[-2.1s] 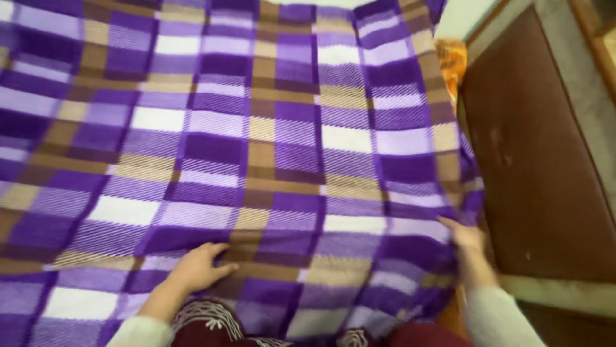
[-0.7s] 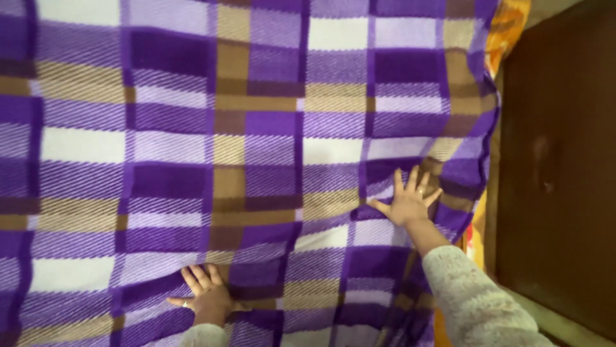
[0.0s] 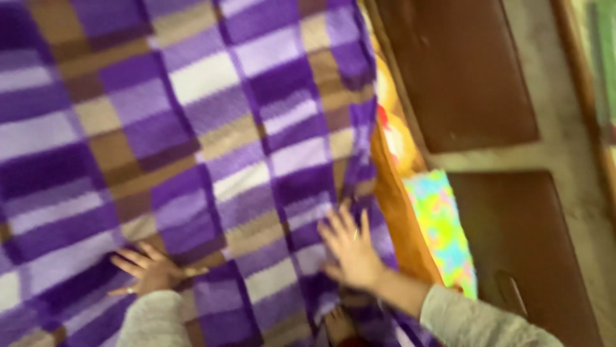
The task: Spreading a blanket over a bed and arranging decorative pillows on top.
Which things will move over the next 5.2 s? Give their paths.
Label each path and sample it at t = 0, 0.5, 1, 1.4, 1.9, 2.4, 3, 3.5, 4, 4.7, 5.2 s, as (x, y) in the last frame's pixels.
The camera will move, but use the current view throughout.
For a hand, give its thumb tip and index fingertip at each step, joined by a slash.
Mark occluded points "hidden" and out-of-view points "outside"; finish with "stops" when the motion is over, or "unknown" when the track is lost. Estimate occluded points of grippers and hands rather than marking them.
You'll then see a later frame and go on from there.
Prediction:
purple plaid blanket: (193, 169) (200, 190) (211, 244) (193, 308) outside outside outside outside outside stops
left hand: (211, 272)/(136, 244) (217, 266)/(133, 236) (212, 265)/(138, 236) outside outside outside outside outside outside unknown
right hand: (324, 269)/(319, 225) (382, 246)/(375, 216) (386, 259)/(404, 227) (435, 287)/(433, 276) outside/(450, 336) outside outside outside outside outside outside

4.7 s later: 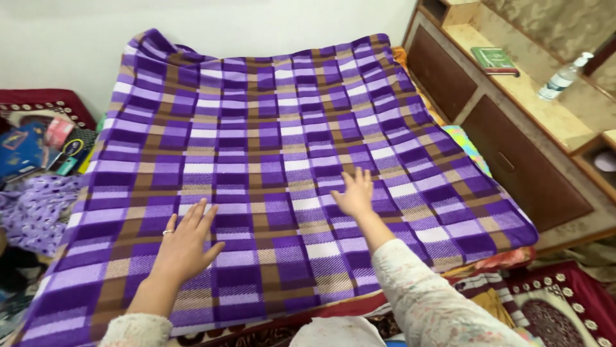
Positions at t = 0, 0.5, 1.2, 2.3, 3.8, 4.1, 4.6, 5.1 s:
purple plaid blanket: (274, 159) (274, 159) (274, 159) (274, 159) (274, 159) (274, 159) (194, 75) (214, 91)
left hand: (224, 248)/(217, 209) (116, 293)/(124, 258) outside outside (70, 82)/(72, 66) (103, 61)/(103, 45) (149, 47)/(152, 52) (133, 54)/(122, 56)
right hand: (332, 194)/(342, 175) (258, 233)/(281, 215) (144, 255)/(176, 244) (79, 300)/(98, 299) (135, 138)/(151, 134) (144, 141)/(155, 134) (148, 135)/(160, 132) (154, 173)/(169, 171)

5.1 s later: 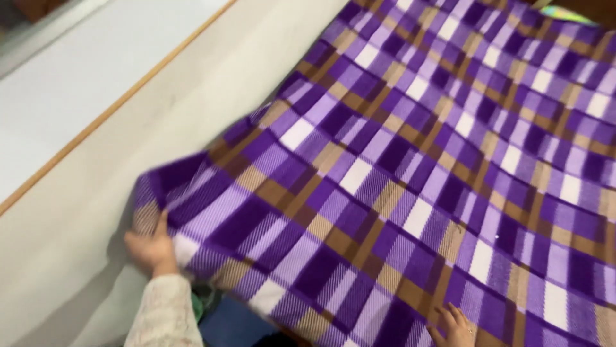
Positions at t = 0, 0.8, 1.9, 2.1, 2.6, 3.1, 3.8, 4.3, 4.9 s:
purple plaid blanket: (452, 159) (461, 166) (466, 180) (459, 187) (453, 196) (436, 205) (435, 207) (433, 211) (463, 217)
left hand: (166, 211)/(138, 232) (244, 225)/(247, 204) (198, 202)/(189, 196) (187, 198)/(185, 193) (240, 211)/(228, 207) (177, 237)/(170, 243) (152, 220)/(138, 232) (219, 229)/(193, 204) (224, 273)/(207, 242)
right hand: (426, 325)/(435, 304) outside/(406, 332) outside/(381, 341) outside/(389, 341) outside/(390, 346) outside outside/(375, 340) outside outside

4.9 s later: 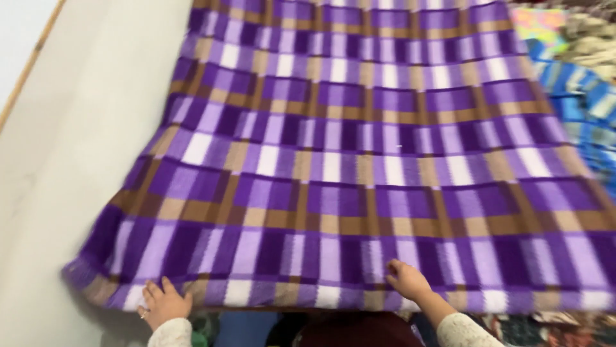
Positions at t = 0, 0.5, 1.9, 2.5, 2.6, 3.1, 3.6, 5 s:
purple plaid blanket: (361, 135) (361, 135) (577, 148) (379, 149) stops
left hand: (191, 293)/(162, 277) (280, 252)/(271, 238) (456, 261)/(442, 255) (452, 316)/(432, 305) (446, 295)/(421, 282) (389, 241)/(345, 228) (381, 239)/(337, 229) (382, 237)/(337, 226)
right hand: (388, 278)/(388, 269) (485, 314)/(489, 303) outside (600, 229)/(612, 203) (571, 210)/(582, 178) (499, 183)/(504, 170) (395, 151)/(387, 147) (391, 157)/(393, 145)

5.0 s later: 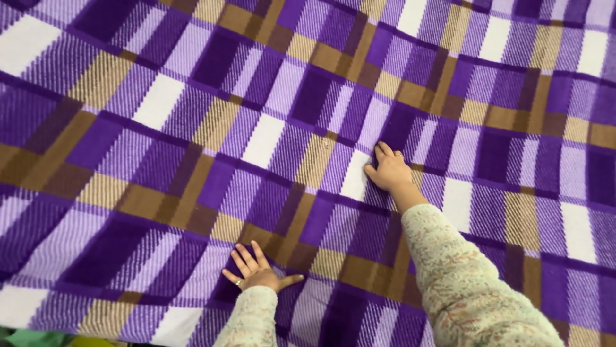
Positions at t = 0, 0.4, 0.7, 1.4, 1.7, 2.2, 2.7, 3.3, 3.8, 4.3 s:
left hand: (305, 280)/(249, 242) (307, 278)/(251, 242) (308, 299)/(282, 270) outside outside outside outside outside outside outside
right hand: (365, 165)/(377, 144) (388, 218)/(401, 192) outside outside outside unknown

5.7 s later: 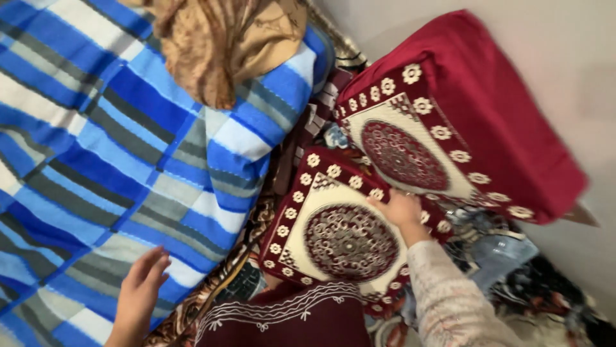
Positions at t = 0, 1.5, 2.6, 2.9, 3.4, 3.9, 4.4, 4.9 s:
maroon cushion with cream medallion: (348, 243) hidden outside hidden hidden outside outside hidden
left hand: (165, 259)/(163, 247) outside outside outside outside outside outside outside

